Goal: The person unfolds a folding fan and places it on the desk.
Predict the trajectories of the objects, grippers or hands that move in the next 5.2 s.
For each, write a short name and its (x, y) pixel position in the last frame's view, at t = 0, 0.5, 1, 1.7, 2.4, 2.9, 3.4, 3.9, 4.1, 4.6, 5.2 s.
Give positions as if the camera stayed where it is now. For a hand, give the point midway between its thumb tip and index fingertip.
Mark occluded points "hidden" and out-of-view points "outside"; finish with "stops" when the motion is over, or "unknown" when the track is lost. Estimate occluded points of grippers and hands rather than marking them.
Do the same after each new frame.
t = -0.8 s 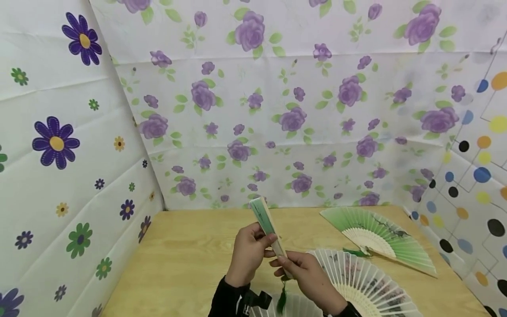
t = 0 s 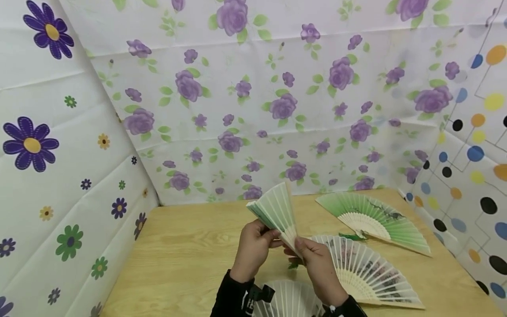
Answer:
light green folding fan: (279, 215) (281, 217) (294, 210) (298, 212) (300, 210) (302, 214) (301, 209) (303, 208) (303, 208) (302, 206) (303, 203)
left hand: (276, 223) (277, 227) (275, 225) (271, 223) (268, 223) (268, 222) (264, 221) (264, 219) stops
right hand: (286, 237) (288, 249) (297, 245) (296, 249) (295, 244) (298, 242) (300, 241) (303, 239) (303, 238) (303, 237) (306, 235)

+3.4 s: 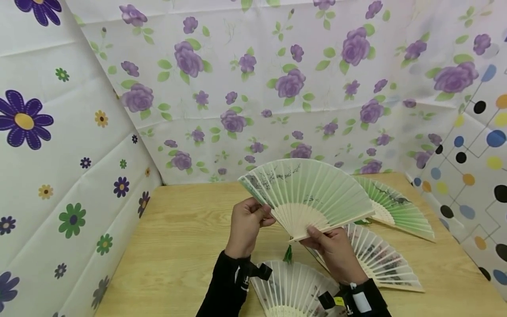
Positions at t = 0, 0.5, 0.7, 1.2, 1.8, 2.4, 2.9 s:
light green folding fan: (305, 195) (307, 194) (307, 194) (306, 192) (307, 189) (309, 186) (296, 181)
left hand: (266, 206) (267, 204) (267, 203) (265, 203) (267, 201) (267, 203) (255, 205)
right hand: (302, 226) (305, 224) (306, 224) (305, 223) (309, 221) (314, 219) (301, 212)

